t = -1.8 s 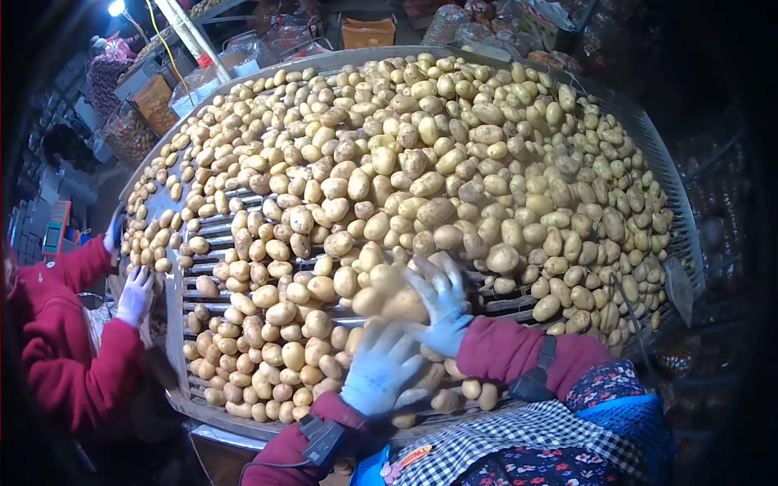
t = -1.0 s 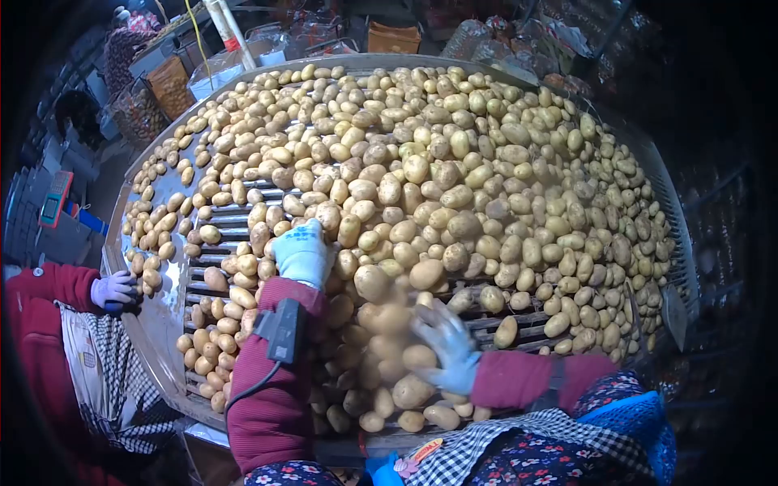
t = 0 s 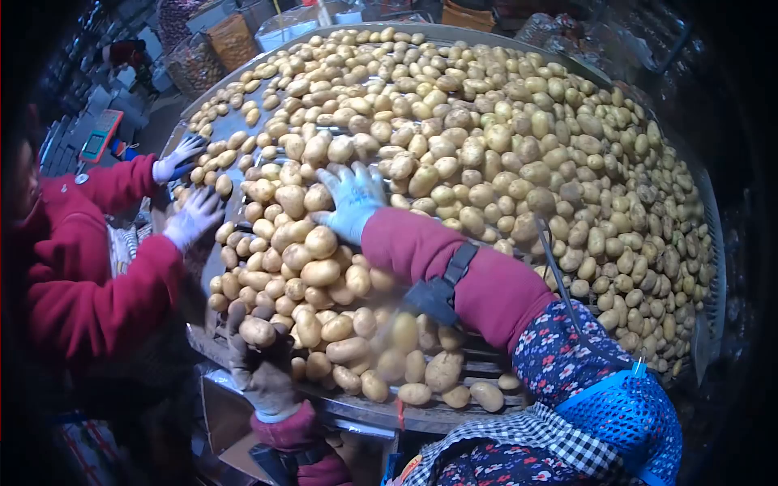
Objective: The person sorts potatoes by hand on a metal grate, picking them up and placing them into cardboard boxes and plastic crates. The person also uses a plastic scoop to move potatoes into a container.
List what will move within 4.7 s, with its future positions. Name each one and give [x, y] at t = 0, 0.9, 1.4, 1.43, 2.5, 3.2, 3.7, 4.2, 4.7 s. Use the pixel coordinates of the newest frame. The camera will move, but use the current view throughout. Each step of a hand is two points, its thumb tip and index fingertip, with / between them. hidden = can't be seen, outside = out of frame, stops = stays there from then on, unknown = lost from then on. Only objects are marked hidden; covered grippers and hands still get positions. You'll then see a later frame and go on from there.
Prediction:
small oval potato: [257, 330] outside hidden hidden hidden hidden hidden hidden hidden
left hand: [238, 343]/[236, 305] outside outside outside [305, 210]/[287, 185] [238, 421]/[247, 407] [257, 419]/[243, 410] [309, 242]/[292, 223] [240, 317]/[246, 296]
right hand: [315, 215]/[323, 167] [350, 239]/[327, 215] [372, 228]/[356, 225] [377, 231]/[355, 232] [463, 318]/[449, 289] [314, 209]/[295, 183] [324, 458]/[278, 446] [439, 345]/[415, 314] [414, 242]/[410, 215]

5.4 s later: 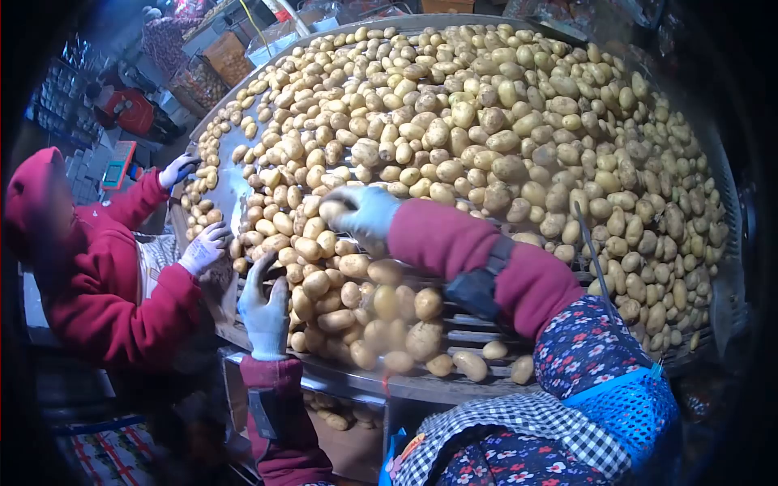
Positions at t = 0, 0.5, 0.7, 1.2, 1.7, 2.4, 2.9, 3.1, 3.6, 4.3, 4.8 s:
pale oval potato: [334, 211] [340, 359] [305, 414] hidden hidden hidden hidden hidden hidden hidden hidden
round yellow potato: hidden hidden hidden hidden hidden hidden hidden hidden hidden [308, 471] outside
left hand: [279, 279]/[269, 253] [354, 366]/[325, 335] [319, 414]/[292, 399] [388, 340]/[389, 307] [340, 327]/[343, 317] [435, 451]/[424, 435] [359, 372]/[352, 360] [396, 363]/[390, 339] [370, 355]/[362, 328] [320, 471]/[299, 461] outside
right hand: [336, 219]/[332, 205] [385, 351]/[372, 315] [427, 320]/[411, 280] [554, 193]/[556, 156] [483, 184]/[498, 136] [395, 233]/[384, 198] [493, 253]/[481, 224] [534, 254]/[533, 218] [543, 243]/[546, 203] [552, 213]/[550, 186] [554, 208]/[552, 181]

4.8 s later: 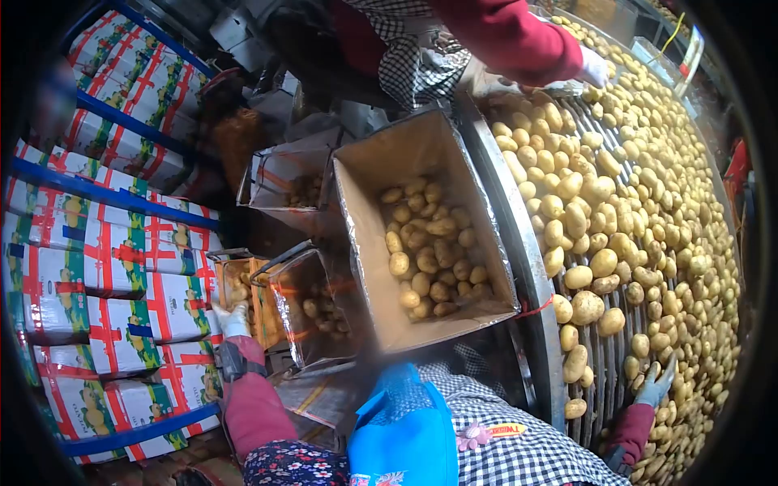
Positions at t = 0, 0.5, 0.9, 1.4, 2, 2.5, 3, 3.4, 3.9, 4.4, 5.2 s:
left hand: [244, 304]/[214, 296] [552, 252]/[575, 214] [691, 325]/[712, 318] [704, 286]/[703, 274] [649, 188]/[670, 178] [701, 261]/[703, 244] [677, 284]/[690, 281] [692, 278]/[705, 270] [680, 207]/[690, 196] [665, 194]/[669, 193] [664, 197]/[659, 173]
right hand: [658, 365]/[674, 354] [639, 309]/[659, 299] [697, 325]/[714, 313] [701, 292]/[710, 283] [659, 223]/[671, 208] [691, 298]/[706, 284] [697, 322]/[704, 314] [708, 327]/[701, 313] [695, 326]/[688, 305] stops

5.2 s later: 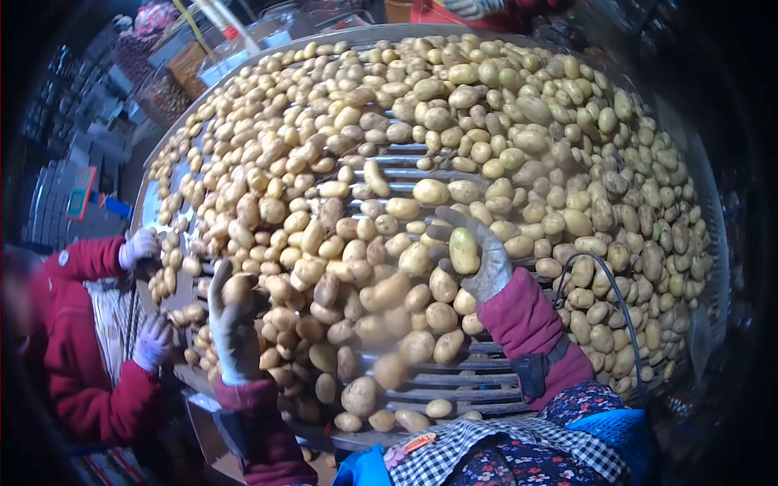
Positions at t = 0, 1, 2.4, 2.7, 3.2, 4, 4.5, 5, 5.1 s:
greenish yellow potato: [463, 250] [336, 260] outside outside outside hidden hidden [429, 290] [478, 312]
dark-spotted potato: [239, 292] outside hidden outside hidden hidden hidden hidden hidden
left hand: [245, 298]/[233, 267] outside outside outside outside [407, 451]/[400, 435] [341, 372]/[337, 349] [360, 295]/[365, 260] [404, 242]/[412, 202]
right hand: [463, 226]/[436, 215] [336, 280]/[334, 259] outside outside [338, 472]/[339, 473] [395, 431]/[380, 395] [480, 322]/[484, 281] [433, 288]/[424, 260] [490, 307]/[462, 284]

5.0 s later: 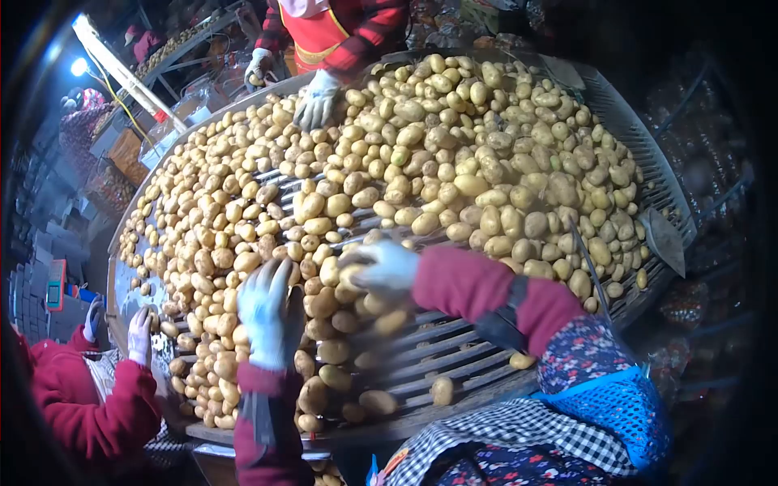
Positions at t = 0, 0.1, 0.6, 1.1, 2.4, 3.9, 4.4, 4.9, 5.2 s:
greenish yellow potato: [353, 277] [391, 276] [474, 263] [461, 183] [403, 398] hidden hidden hidden hidden
oval yellow potato: hidden hidden hidden [317, 221] [344, 401] outside hidden hidden hidden
smooth oval potato: hidden hidden hidden hidden hidden hidden [486, 288] [486, 288] [485, 264]
left hand: [294, 292]/[288, 259] [321, 245]/[316, 211] [353, 228]/[342, 207] [328, 235]/[320, 211] [327, 418]/[328, 385] outside [354, 453]/[332, 440] [362, 382]/[360, 359] [487, 304]/[493, 268]
right hand: [352, 272]/[342, 256] [395, 265]/[374, 261] [485, 234]/[451, 249] [469, 201]/[466, 183] [389, 375]/[364, 351] outside [403, 447]/[380, 438] [560, 284]/[570, 258] [571, 291]/[580, 267]

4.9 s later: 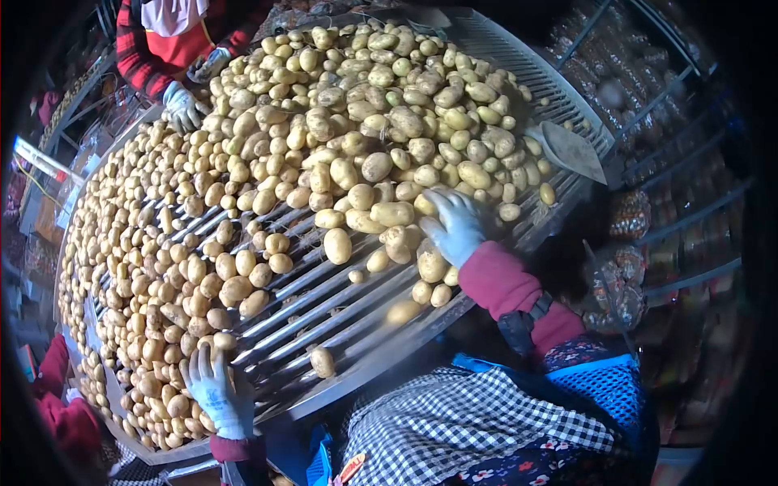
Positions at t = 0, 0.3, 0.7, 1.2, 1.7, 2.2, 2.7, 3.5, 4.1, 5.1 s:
smooth oval potato: [337, 245] [331, 222] [324, 286] hidden hidden hidden hidden hidden hidden hidden
large dirt-marked potato: [432, 264] [432, 264] [407, 268] [330, 302] [331, 332] [318, 328] [275, 436] [237, 479] outside [247, 463]
large rough tan potato: hidden hidden hidden [213, 396] [213, 396] [213, 396] [213, 396] [223, 393] [201, 406] [220, 420]
left hand: [242, 370]/[228, 347] [346, 263]/[339, 224] [330, 297]/[316, 261] [346, 321]/[359, 304] [350, 344]/[319, 313] [341, 337]/[302, 313] [294, 443]/[268, 414] outside/[236, 461] [257, 485]/[233, 480] [264, 459]/[229, 454]
right hand: [426, 220]/[429, 189] [439, 224]/[443, 195] [404, 287]/[409, 248] [341, 295]/[320, 280] [339, 333]/[321, 301] [319, 315]/[300, 299] [224, 392]/[190, 381] [236, 405]/[201, 391] [204, 436]/[186, 410] [215, 427]/[211, 433]

